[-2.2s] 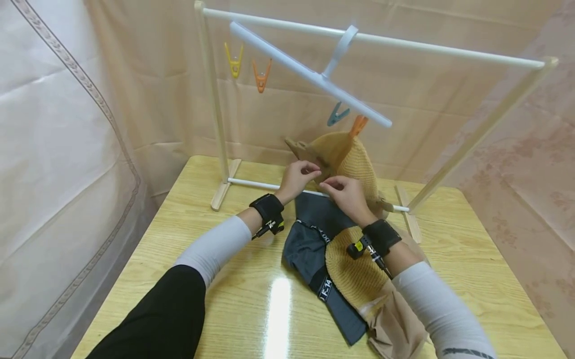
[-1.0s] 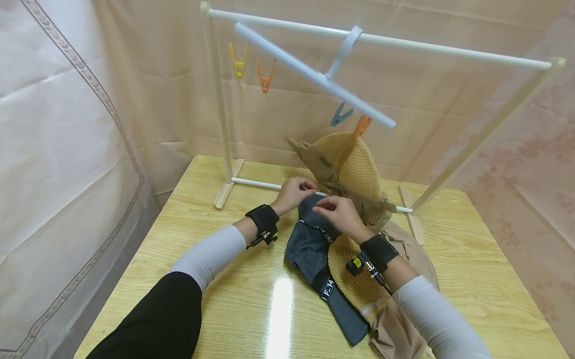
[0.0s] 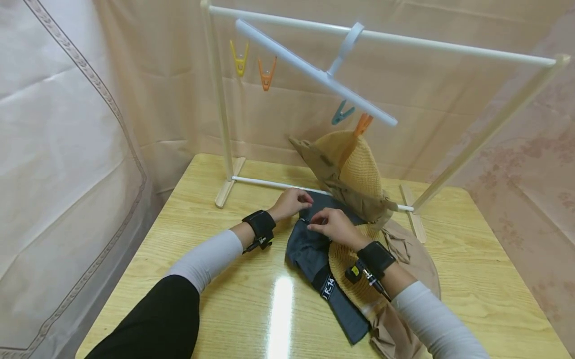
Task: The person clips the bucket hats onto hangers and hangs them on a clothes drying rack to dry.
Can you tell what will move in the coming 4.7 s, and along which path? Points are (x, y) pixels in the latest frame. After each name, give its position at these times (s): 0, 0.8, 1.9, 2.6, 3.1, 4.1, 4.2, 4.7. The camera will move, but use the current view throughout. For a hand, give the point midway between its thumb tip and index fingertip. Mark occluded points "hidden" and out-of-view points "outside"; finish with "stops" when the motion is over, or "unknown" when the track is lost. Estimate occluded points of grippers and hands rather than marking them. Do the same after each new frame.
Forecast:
dark gray bucket hat with lettered band: (319, 254) (319, 254) (318, 270) (318, 264) (319, 262) (323, 259) stops
left hand: (313, 204) (311, 213) (309, 219) (308, 218) (304, 218) (307, 222) stops
right hand: (310, 225) (306, 245) (299, 261) (305, 256) (308, 256) (312, 250) (310, 248) (308, 243)

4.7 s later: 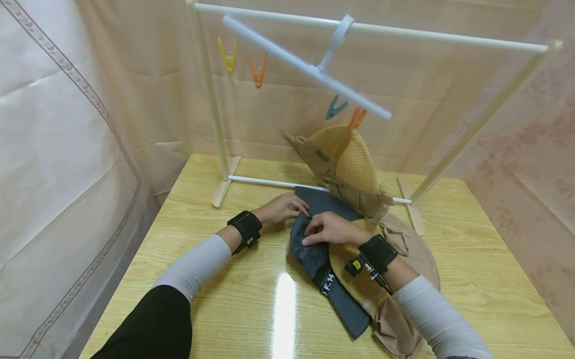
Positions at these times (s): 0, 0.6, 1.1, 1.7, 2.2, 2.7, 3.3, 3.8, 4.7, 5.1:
dark gray bucket hat with lettered band: (320, 255) (321, 256) (325, 254) (326, 253) (327, 251) (328, 251) (328, 250) (329, 249) (326, 242) (325, 239)
left hand: (306, 215) (307, 214) (307, 215) (306, 217) (308, 214) (311, 211) (314, 208) (316, 207) (315, 197) (313, 192)
right hand: (305, 240) (307, 253) (312, 244) (315, 236) (318, 231) (319, 231) (319, 229) (321, 221) (325, 216) (328, 214)

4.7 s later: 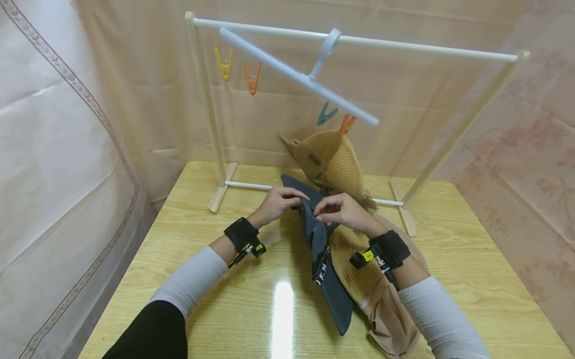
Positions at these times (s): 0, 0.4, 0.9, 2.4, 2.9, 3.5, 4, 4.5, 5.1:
dark gray bucket hat with lettered band: (318, 242) (317, 239) (313, 237) (307, 228) (307, 223) (307, 219) (301, 212) (297, 206) (293, 200)
left hand: (307, 199) (306, 195) (299, 188) (293, 181) (293, 178) (293, 172) (291, 165) (286, 157) (283, 149)
right hand: (317, 217) (319, 215) (317, 217) (311, 205) (313, 201) (315, 197) (308, 190) (307, 182) (309, 173)

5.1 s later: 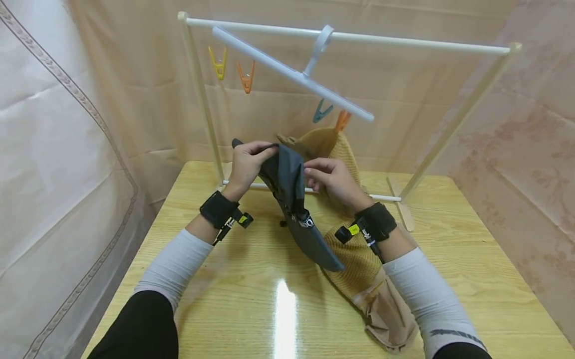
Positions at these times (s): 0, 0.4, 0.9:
dark gray bucket hat with lettered band: (290, 197) (291, 191) (292, 186)
left hand: (279, 147) (277, 142) (281, 134)
right hand: (305, 171) (305, 163) (312, 137)

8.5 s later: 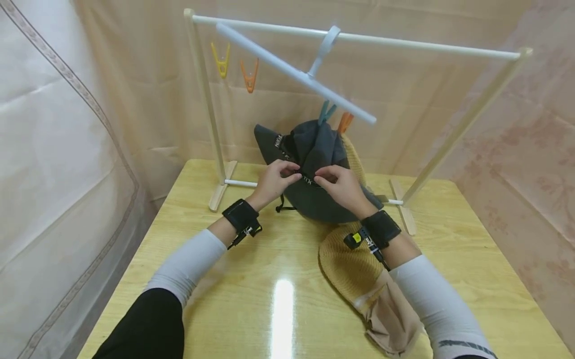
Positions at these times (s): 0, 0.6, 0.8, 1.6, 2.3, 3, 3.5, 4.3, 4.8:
left hand: (301, 172) (305, 183) (308, 187) (318, 206) (325, 226) (327, 235) (328, 241) (331, 246) (330, 247)
right hand: (316, 177) (318, 190) (319, 198) (325, 212) (334, 226) (337, 236) (338, 243) (339, 254) (341, 259)

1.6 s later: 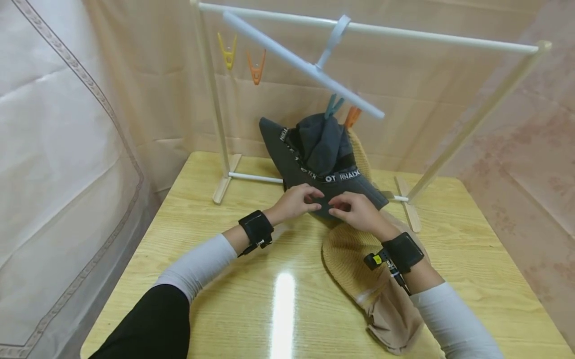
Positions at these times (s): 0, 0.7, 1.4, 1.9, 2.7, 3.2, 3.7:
left hand: (322, 202) (329, 222) (330, 231) (332, 237) (335, 242) stops
right hand: (330, 208) (338, 222) (341, 233) (342, 240) (343, 251) (345, 255) (349, 261)

